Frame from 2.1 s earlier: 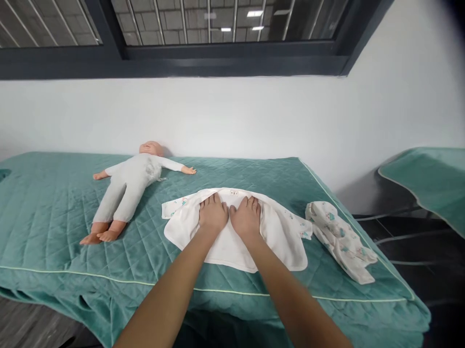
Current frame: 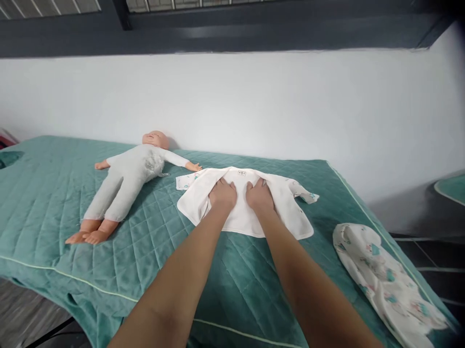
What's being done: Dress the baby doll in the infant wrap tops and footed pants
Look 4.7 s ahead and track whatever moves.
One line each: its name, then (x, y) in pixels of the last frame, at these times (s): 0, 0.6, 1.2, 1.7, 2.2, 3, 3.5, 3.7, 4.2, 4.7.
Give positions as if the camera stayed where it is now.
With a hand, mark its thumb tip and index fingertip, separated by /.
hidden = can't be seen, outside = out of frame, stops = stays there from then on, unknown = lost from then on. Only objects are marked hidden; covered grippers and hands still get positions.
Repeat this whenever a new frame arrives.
left hand: (231, 181)/(220, 178) (230, 193)/(223, 182) (229, 195)/(224, 185) (229, 195)/(224, 186) (228, 195)/(224, 187) (228, 195)/(223, 178) (229, 184)/(220, 174) (228, 182)/(218, 168) (226, 181)/(221, 174) (227, 181)/(221, 175)
right hand: (250, 182)/(263, 178) (249, 208)/(258, 195) (306, 196)/(309, 191) (307, 189)/(309, 190) (319, 194)/(322, 184) (270, 195)/(268, 185) (241, 192)/(255, 185) (247, 188)/(261, 177) (251, 189)/(262, 176) (243, 190)/(247, 182)

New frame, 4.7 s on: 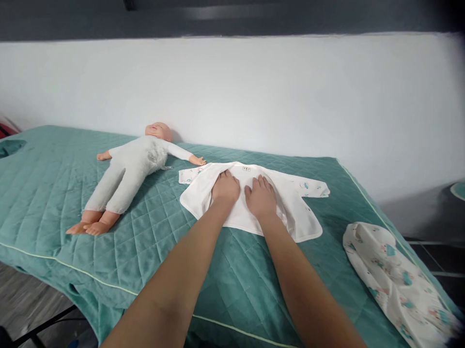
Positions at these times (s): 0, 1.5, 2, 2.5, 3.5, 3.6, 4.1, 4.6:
baby doll with white cloth body: (134, 161) (142, 160) (171, 158) (252, 180) (257, 188) (257, 187) (261, 189) (262, 189)
left hand: (233, 176)/(226, 170) (115, 160)/(128, 167) (143, 155)/(164, 161) (242, 180)/(245, 175) (215, 172)/(213, 168) (211, 169)/(212, 169) (200, 168)/(206, 169) (198, 166)/(203, 166)
right hand: (249, 186)/(254, 178) (156, 128)/(172, 128) (167, 120)/(175, 123) unknown

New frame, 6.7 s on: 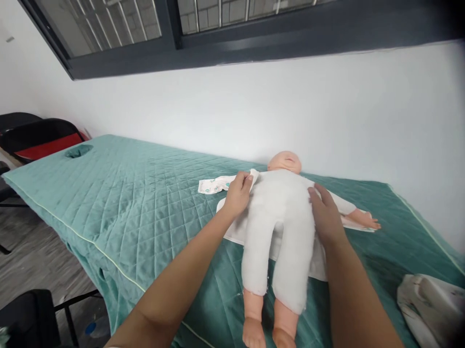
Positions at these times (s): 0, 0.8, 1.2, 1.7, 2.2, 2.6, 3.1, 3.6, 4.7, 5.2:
baby doll with white cloth body: (280, 206) (265, 205) (264, 203) (264, 204) (265, 204) (264, 205) (266, 205) (261, 206) (254, 207) (254, 207)
white printed infant wrap top: (276, 217) (285, 220) (290, 220) (290, 222) (282, 216) (283, 215) (293, 222) (289, 222) (288, 224) hidden
left hand: (251, 175)/(253, 181) (270, 183)/(270, 187) (245, 196)/(241, 189) (257, 218)/(267, 219) (247, 184)/(253, 179) (281, 181)/(285, 176) (292, 188)/(290, 185) (295, 207)/(284, 210) (313, 194)/(321, 191) (308, 199)/(314, 194)
right hand: (309, 188)/(313, 184) (285, 194)/(289, 182) (286, 195)/(289, 182) (286, 194)/(288, 183) (291, 194)/(289, 184) (283, 200)/(293, 183) (296, 200)/(300, 191) (322, 211)/(319, 212) (351, 213)/(356, 209) unknown

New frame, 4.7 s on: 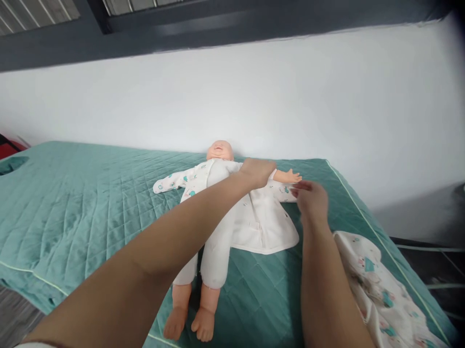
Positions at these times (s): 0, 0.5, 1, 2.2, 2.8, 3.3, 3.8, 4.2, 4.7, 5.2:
white printed infant wrap top: (247, 207) hidden hidden (235, 194) (225, 188) (212, 194) (210, 193) (213, 195) (212, 195) (219, 193)
left hand: (262, 176)/(269, 173) (258, 182)/(264, 176) (253, 183)/(257, 182) (244, 172)/(245, 171) (229, 161)/(240, 155) (190, 181)/(194, 179) (180, 225)/(185, 216) (181, 228)/(185, 225) (176, 228)/(177, 235) (156, 199)/(158, 191)

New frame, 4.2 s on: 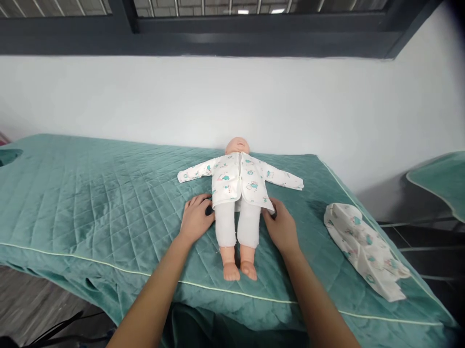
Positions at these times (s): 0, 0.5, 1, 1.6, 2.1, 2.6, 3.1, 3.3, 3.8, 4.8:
baby doll with white cloth body: (238, 188) (238, 188) (238, 188) (238, 188) (238, 188) (238, 188) (237, 189) (239, 184) (242, 177) (241, 176)
white printed infant wrap top: (240, 181) (240, 181) (239, 181) (240, 181) (240, 181) (239, 181) (240, 180) (240, 175) (243, 169) (243, 170)
left hand: (213, 210)/(214, 208) (210, 209)/(211, 215) (184, 187)/(183, 181) (176, 174)/(179, 165) (177, 176)/(180, 170) (189, 196)/(192, 186) (219, 176)/(221, 178) (224, 173)/(223, 170) (227, 170)/(225, 166) (234, 191)/(234, 178)
right hand: (264, 207)/(264, 198) (272, 210)/(266, 201) (290, 207)/(295, 198) (296, 182)/(295, 177) (301, 186)/(303, 179) (280, 205)/(292, 194) (259, 179)/(258, 182) (260, 175)/(257, 175) (265, 175)/(261, 168) (254, 189)/(258, 179)

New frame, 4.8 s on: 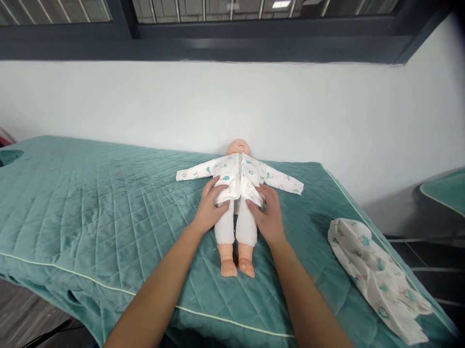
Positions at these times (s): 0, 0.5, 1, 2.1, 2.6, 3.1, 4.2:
white printed footed pants: (374, 273) (374, 273) (374, 273) (374, 273) (374, 273) (367, 271) (215, 249)
left hand: (228, 201)/(230, 187) (202, 183)/(200, 187) (193, 187)/(188, 188) (191, 188)/(185, 200) (195, 193)/(187, 204) (196, 200)/(188, 212) (232, 131)/(181, 114)
right hand: (250, 201)/(254, 189) (259, 197)/(258, 191) (278, 191)/(281, 190) (275, 193)/(271, 198) (282, 239)/(280, 244) (371, 264)/(391, 279) unknown

